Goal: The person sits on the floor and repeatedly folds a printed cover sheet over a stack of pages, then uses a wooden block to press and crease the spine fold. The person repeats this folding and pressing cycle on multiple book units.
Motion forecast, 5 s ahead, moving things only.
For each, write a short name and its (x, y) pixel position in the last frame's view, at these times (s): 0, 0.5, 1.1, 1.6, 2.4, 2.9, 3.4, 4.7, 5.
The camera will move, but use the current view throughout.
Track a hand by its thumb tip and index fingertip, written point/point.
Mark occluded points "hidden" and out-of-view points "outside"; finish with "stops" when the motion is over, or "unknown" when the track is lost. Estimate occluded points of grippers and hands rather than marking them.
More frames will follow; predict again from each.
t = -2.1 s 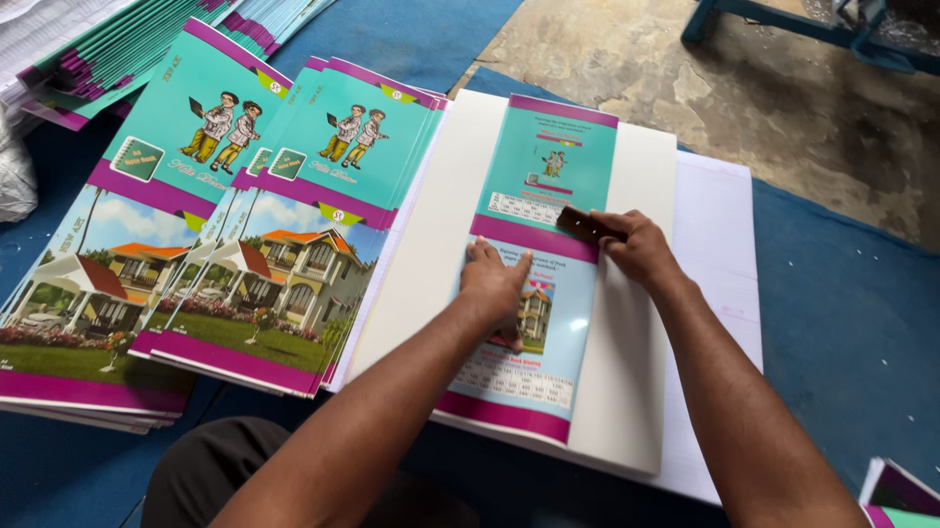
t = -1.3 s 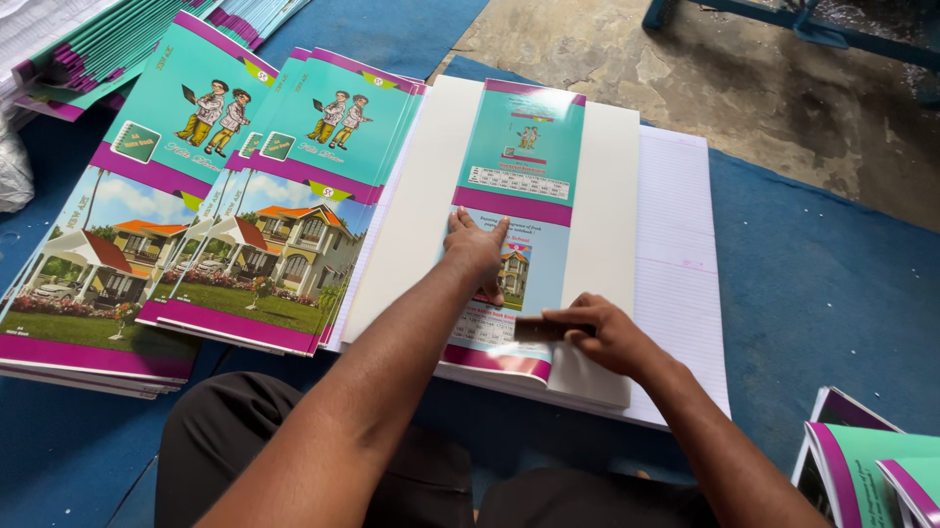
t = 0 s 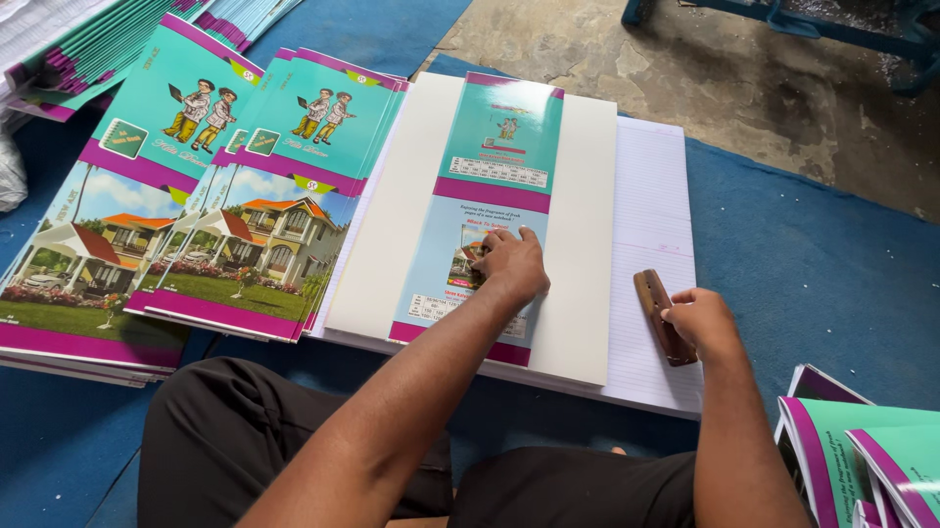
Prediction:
printed cover sheet with white reverse: (491, 201) (473, 195) (433, 171) (369, 147) (294, 174) (290, 173) (283, 167) stops
printed cover sheet with white reverse: (404, 205) (404, 205) (404, 205) (404, 205) (404, 205) (490, 214) (496, 214) (547, 221) (540, 217)
left hand: (539, 283)/(520, 225) (515, 260)/(516, 255) (438, 184)/(431, 174) (305, 149)/(307, 124) (186, 205)/(188, 170) (216, 201)/(200, 174) (340, 195)/(334, 183) (426, 242)/(423, 241) (424, 236)/(427, 227)
right hand: (665, 313)/(674, 299) (613, 286)/(639, 274) (591, 295)/(621, 295) (586, 295)/(608, 290) (579, 289)/(621, 282) (575, 281)/(613, 262) (603, 269)/(615, 252) (645, 233)/(656, 210) (602, 222)/(604, 201)

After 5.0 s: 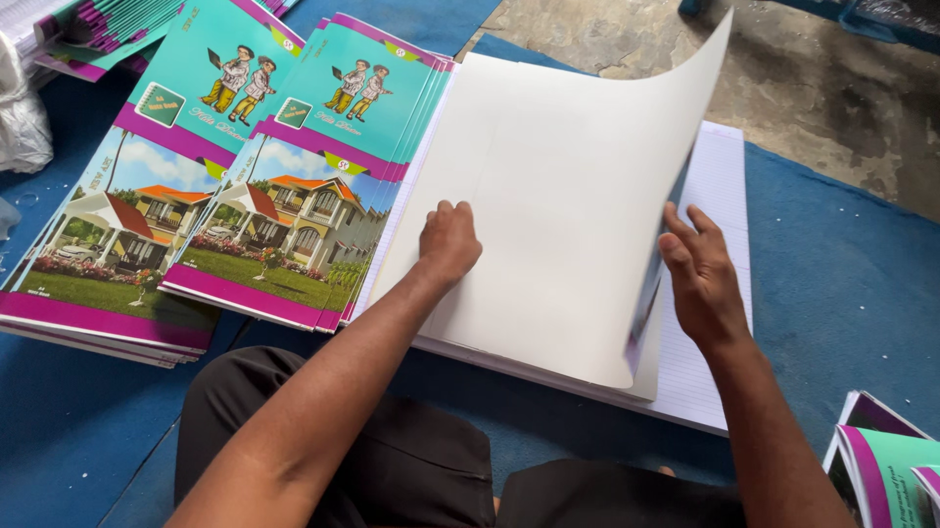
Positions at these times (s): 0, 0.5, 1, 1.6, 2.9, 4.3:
printed cover sheet with white reverse: (585, 223) (587, 167) (555, 172) (550, 180) (551, 200) (548, 195)
left hand: (460, 234)/(463, 225) (504, 198)/(485, 220) (506, 204)/(505, 211) (491, 214)/(469, 215) (497, 226)/(497, 223) (524, 267)/(521, 212)
right hand: (667, 238)/(664, 214) (544, 248)/(544, 211) (511, 233)/(514, 197) (536, 206)/(571, 157) (525, 219)/(561, 174) (576, 228)/(586, 203)

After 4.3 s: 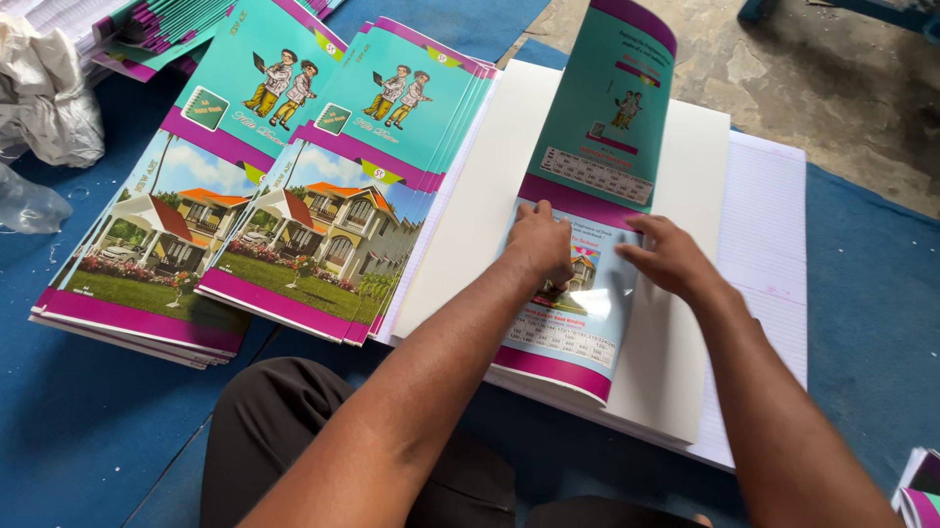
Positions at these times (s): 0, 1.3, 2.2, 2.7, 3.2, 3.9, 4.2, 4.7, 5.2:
brown wooden block: hidden (710, 295) (634, 236) (644, 182) (661, 137) (671, 112) (659, 124) (645, 172) (626, 240)
right hand: (616, 248)/(627, 222) (710, 305)/(703, 281) (643, 252)/(631, 221) (653, 199)/(645, 172) (666, 156)/(668, 126) (671, 130)/(681, 105) (665, 146)/(668, 117) (649, 193)/(649, 164) (633, 256)/(623, 227)

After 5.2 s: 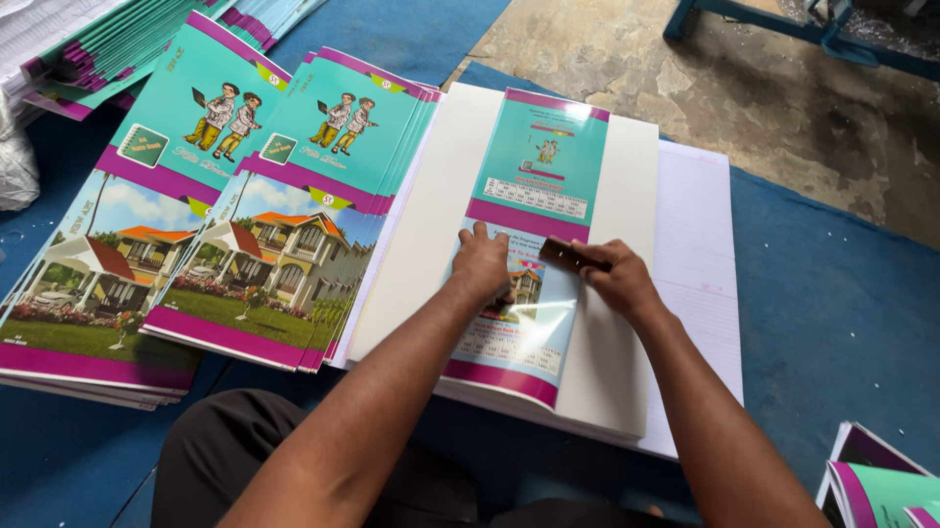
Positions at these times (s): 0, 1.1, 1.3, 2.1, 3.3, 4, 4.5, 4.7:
brown wooden block: (576, 258) (566, 403) (568, 410) (704, 372) (709, 395) stops
printed cover sheet with white reverse: (527, 227) (528, 230) (526, 229) (524, 235) (463, 213) (370, 192) (315, 195) (315, 191)
left hand: (511, 303)/(503, 243) (512, 298)/(500, 248) (512, 281)/(507, 261) (573, 321)/(542, 263) (482, 207)/(470, 200) (297, 196)/(297, 159) (243, 216)/(222, 183) (248, 219)/(215, 186)
right hand: (585, 272)/(574, 245) (580, 405)/(551, 387) (582, 407)/(553, 393) (694, 360)/(713, 339) (628, 344)/(645, 335) (633, 342)/(646, 336) (614, 333)/(667, 324) (614, 335)/(664, 325)

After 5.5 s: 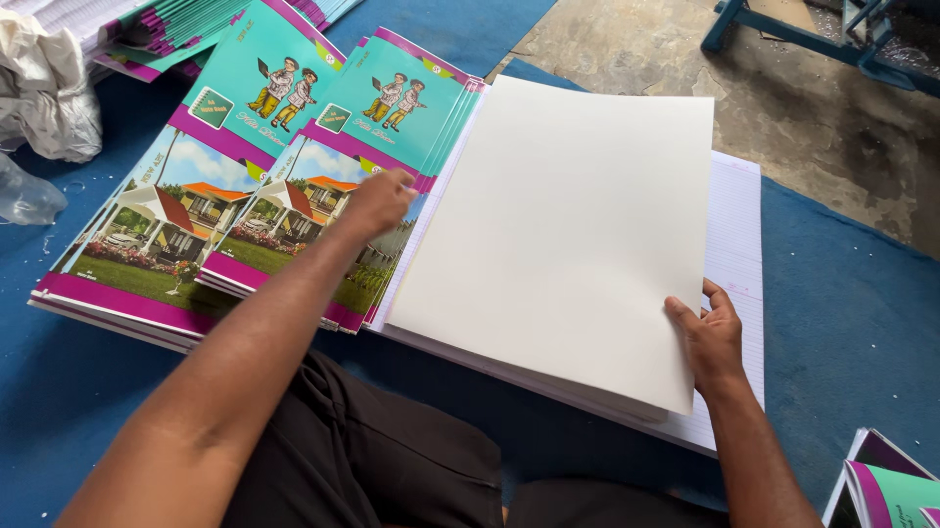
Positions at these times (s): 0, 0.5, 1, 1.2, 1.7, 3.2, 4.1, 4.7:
printed cover sheet with white reverse: (562, 235) (564, 235) (606, 257) (615, 256) (604, 244) (586, 195) (579, 210) (576, 216)
left hand: (414, 192)/(409, 183) (447, 218)/(436, 205) (479, 243)/(474, 233) (492, 245)/(484, 233) (489, 245)/(493, 226) (510, 227)/(496, 229) (492, 225)/(491, 216) (537, 250)/(537, 231)
right hand: (669, 301)/(689, 281) (678, 309)/(691, 289) (739, 304)/(744, 284) (770, 280)/(749, 254) (652, 263)/(664, 230) (578, 217)/(611, 178) (562, 225)/(594, 189) (562, 230)/(590, 197)

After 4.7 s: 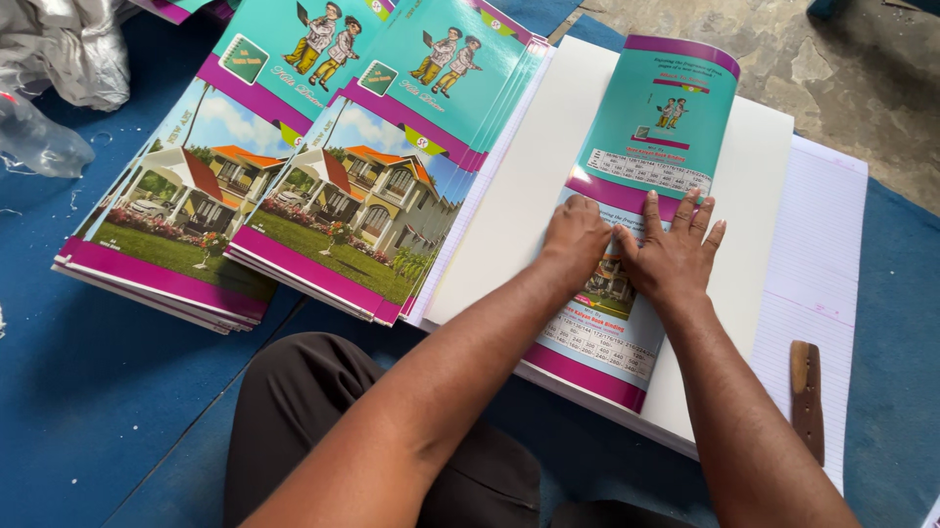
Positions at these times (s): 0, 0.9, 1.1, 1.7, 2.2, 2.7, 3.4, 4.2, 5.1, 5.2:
brown wooden block: (806, 402) (806, 402) (806, 402) (806, 402) (809, 379) (690, 289) (688, 224) (721, 129) (725, 108) (721, 114)
left hand: (587, 249)/(589, 228) (602, 295)/(617, 221) (603, 299)/(619, 222) (599, 302)/(618, 224) (601, 302)/(618, 226) (601, 299)/(619, 226) stops
right hand: (618, 230)/(653, 192) (615, 234)/(644, 198) (637, 247)/(656, 211) (777, 369)/(823, 349) (781, 373)/(793, 376) (692, 305)/(688, 266) (692, 245)/(689, 212) (722, 153)/(730, 122) (720, 130)/(727, 102) (718, 140)/(723, 111)

